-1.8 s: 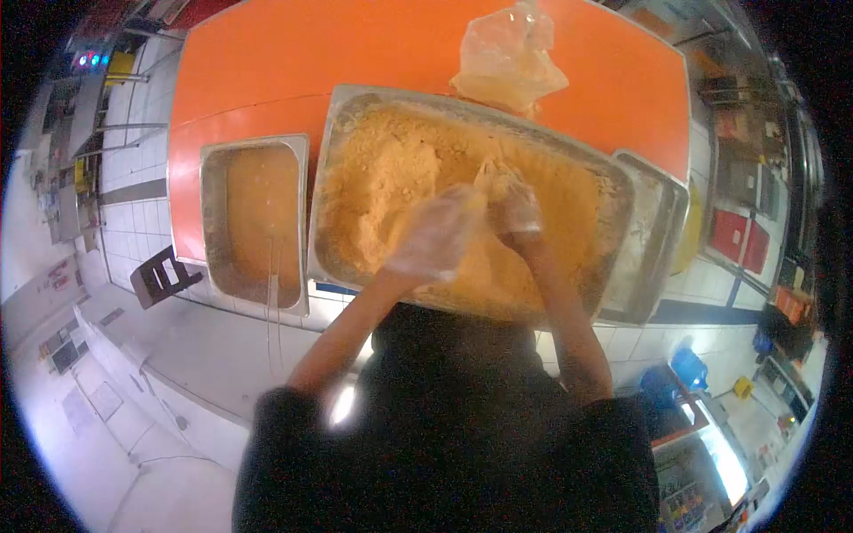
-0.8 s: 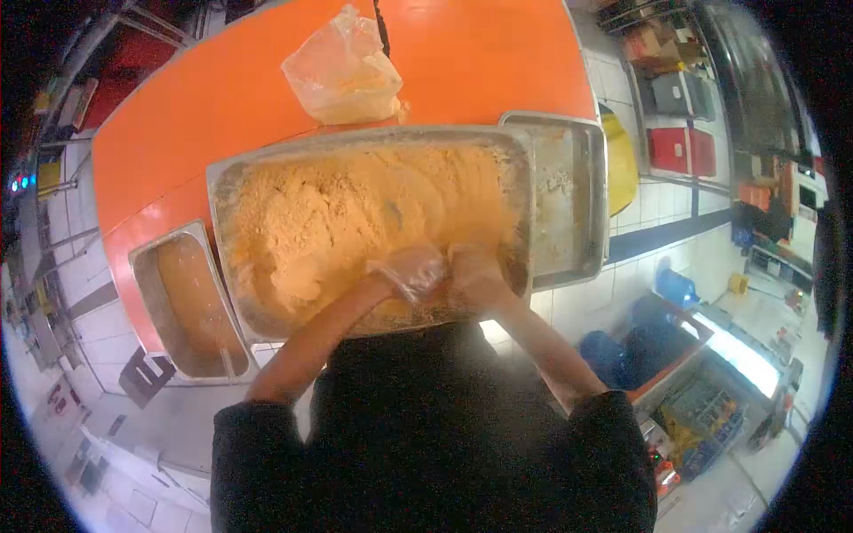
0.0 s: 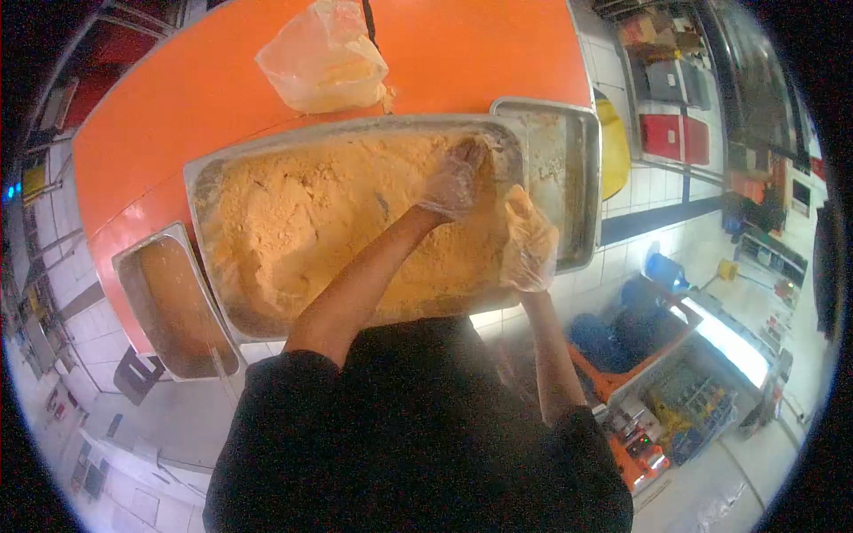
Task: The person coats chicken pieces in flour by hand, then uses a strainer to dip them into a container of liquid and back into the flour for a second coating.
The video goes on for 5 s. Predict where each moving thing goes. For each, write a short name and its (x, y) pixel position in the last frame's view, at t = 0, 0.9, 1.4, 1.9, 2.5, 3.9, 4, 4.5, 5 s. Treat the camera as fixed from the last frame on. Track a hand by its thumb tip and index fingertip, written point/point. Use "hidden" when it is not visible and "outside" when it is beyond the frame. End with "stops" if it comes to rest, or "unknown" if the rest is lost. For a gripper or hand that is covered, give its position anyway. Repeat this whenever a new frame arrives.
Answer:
flour-coated chicken pieces: (277, 229) (277, 229) (277, 229) (277, 229) (285, 250) (330, 235) (335, 233) (366, 234) (378, 211)
left hand: (478, 179)/(481, 146) (391, 259)/(387, 251) (369, 271)/(373, 240) (219, 288)/(219, 273) (223, 237)/(237, 224) (273, 256)/(270, 255) (269, 236)/(265, 228) (309, 205)/(309, 175) (329, 176)/(333, 165)
right hand: (529, 228)/(524, 211) (447, 281)/(445, 268) (431, 274)/(429, 274) (291, 218)/(288, 208) (259, 200)/(261, 191) (396, 161)/(397, 153) (393, 178)/(395, 166) (441, 159)/(426, 146) (398, 175)/(375, 155)

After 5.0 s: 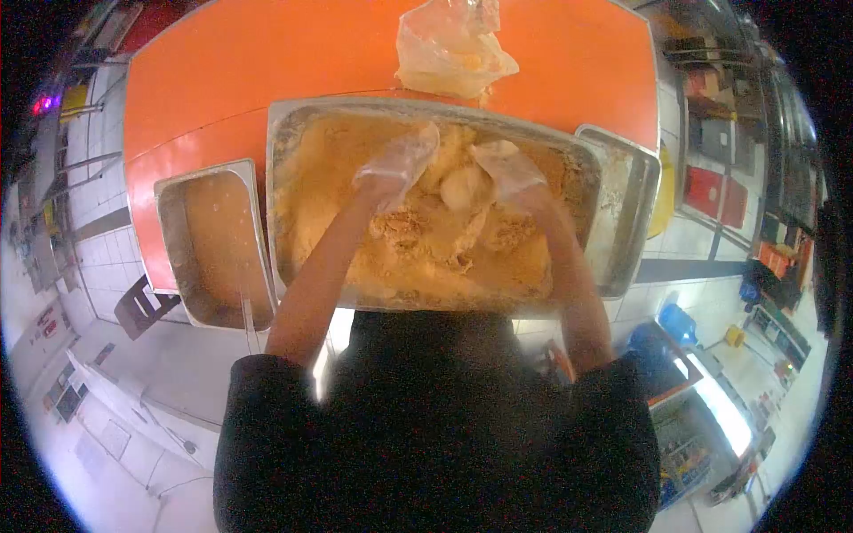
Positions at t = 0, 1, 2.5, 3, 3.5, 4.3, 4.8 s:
flour-coated chicken pieces: (453, 200) (456, 200) (455, 190) (447, 182) (450, 181) (451, 188) (429, 186)
left hand: (412, 154)/(416, 145) (409, 170)/(406, 161) (405, 246)/(410, 219) (366, 252)/(355, 248) (437, 242)/(437, 253) (409, 164)/(410, 158) (337, 158)/(334, 155)
right hand: (489, 171)/(472, 147) (498, 248)/(505, 241) (535, 272)/(541, 253) (511, 273)/(520, 269) (463, 268)/(464, 268) (493, 158)/(491, 148) (514, 180)/(519, 173)

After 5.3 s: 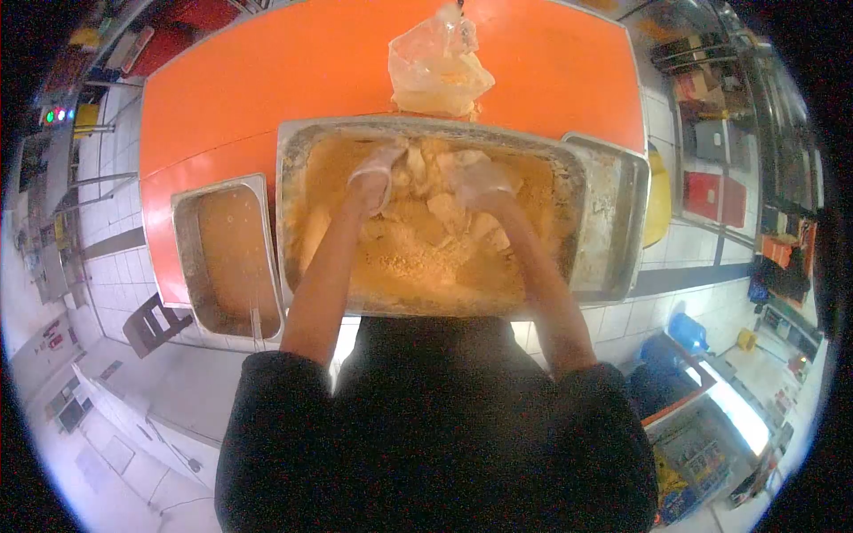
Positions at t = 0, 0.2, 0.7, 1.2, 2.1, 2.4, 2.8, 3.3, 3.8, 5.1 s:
flour-coated chicken pieces: (433, 197) (431, 216) (436, 216) (443, 225) (437, 231) (445, 219) (435, 227) (460, 235) (438, 234) (467, 237)
left hand: (399, 143)/(403, 145) (398, 219)/(406, 206) (367, 168)/(356, 156) (412, 177)/(421, 174) (391, 191)/(393, 190) (408, 191)/(412, 178) (377, 225)/(377, 199) (437, 199)/(441, 193) (364, 233)/(361, 221) (435, 248)/(445, 237)
right hand: (454, 179)/(452, 175) (473, 234)/(470, 228) (516, 214)/(521, 209) (506, 228)/(490, 203) (475, 224)/(475, 203) (501, 213)/(490, 182) (528, 217)/(528, 206) (504, 233)/(495, 220) (512, 270)/(515, 254) (542, 248)/(534, 226)

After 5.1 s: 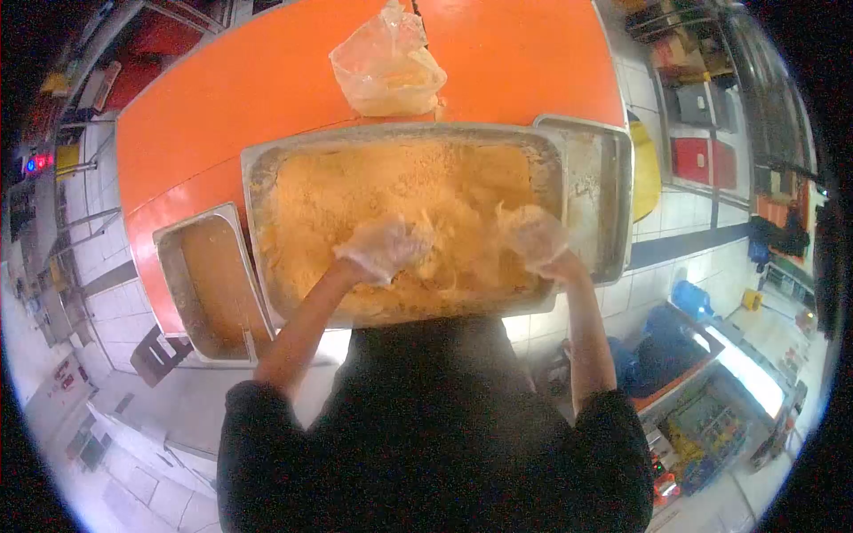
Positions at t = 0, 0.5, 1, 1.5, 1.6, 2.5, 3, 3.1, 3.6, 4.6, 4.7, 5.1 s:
flour-coated chicken pieces: (440, 240) (415, 242) (399, 224) (401, 229) (401, 228) (413, 244) (402, 238) (403, 240) (401, 218) (382, 222) stops
left hand: (409, 255)/(419, 241) (356, 213)/(357, 203) (358, 231)/(359, 211) (373, 177)/(373, 164) (373, 177)/(374, 164) (386, 236)/(394, 220) (342, 268)/(345, 257) (340, 256)/(347, 251) (339, 221)/(355, 201) (308, 199)/(300, 196) (327, 210)/(320, 191) (349, 181)/(345, 168)
right hand: (518, 244)/(507, 222) (492, 237)/(494, 231) (448, 192)/(446, 182) (411, 185)/(417, 181) (422, 189)/(422, 178) (463, 246)/(454, 234) (475, 266)/(478, 262) (473, 264)/(476, 259) (463, 205)/(458, 194) (430, 176)/(434, 173) (427, 176)/(424, 166) (408, 216)/(396, 201)

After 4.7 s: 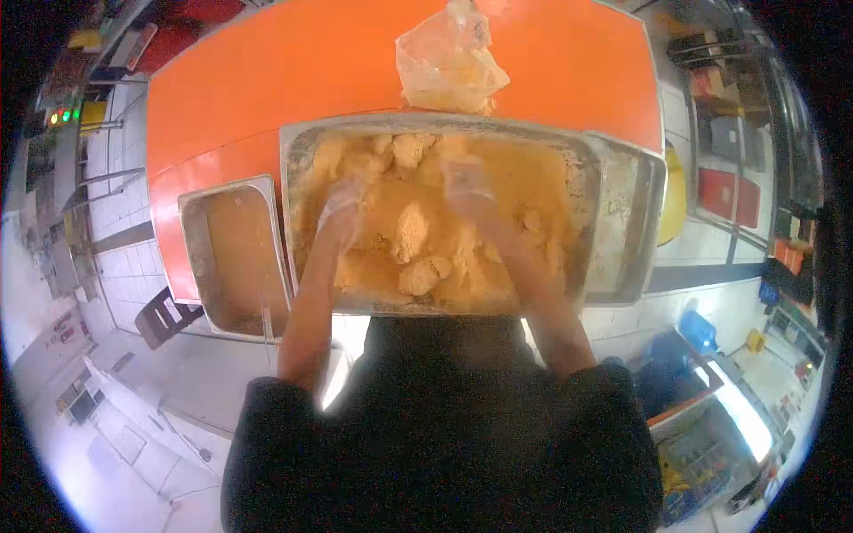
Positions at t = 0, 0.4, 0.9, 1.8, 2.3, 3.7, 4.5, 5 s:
flour-coated chicken pieces: (416, 213) (421, 219) (418, 226) (439, 209) (446, 227) stops
left hand: (364, 195)/(358, 175) (394, 169)/(389, 155) (362, 200)/(376, 193) (401, 162)/(398, 147) (358, 206)/(359, 190) (397, 217)/(408, 205) (377, 248)/(378, 228) (375, 208)/(390, 205)
right hand: (466, 175)/(464, 164) (449, 212)/(440, 196) (457, 217)/(453, 211) (493, 176)/(489, 153) (532, 193)/(517, 176) (509, 223)/(510, 207) (530, 261)/(529, 256) (500, 249)/(500, 248)

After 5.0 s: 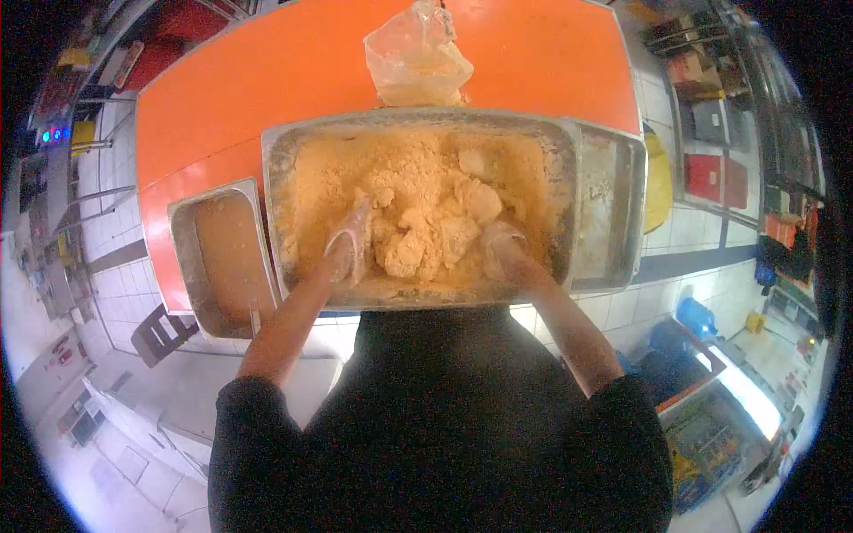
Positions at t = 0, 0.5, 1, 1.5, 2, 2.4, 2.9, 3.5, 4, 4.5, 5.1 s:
flour-coated chicken pieces: (426, 224) (424, 206) (427, 209) (434, 199) (439, 204) (432, 207) (422, 203) (415, 210) (417, 203) (428, 232) (411, 223)
left hand: (355, 204)/(372, 202) (329, 190)/(353, 185) (385, 219)/(394, 217) (394, 130)/(399, 131) (460, 162)/(465, 155) (458, 160)/(462, 143) (356, 193)/(352, 171) (344, 169)/(356, 163) (368, 149)/(373, 140) (370, 232)/(377, 222) (338, 206)/(344, 199)
right hand: (482, 238)/(482, 237) (482, 242)/(481, 241) (466, 227)/(468, 227) (498, 247)/(498, 237) (496, 233)/(499, 225) (524, 225)/(526, 218) (512, 192)/(511, 185) (469, 190)/(474, 187) (469, 185)/(475, 181) (493, 240)/(493, 229) (491, 195)/(495, 184)

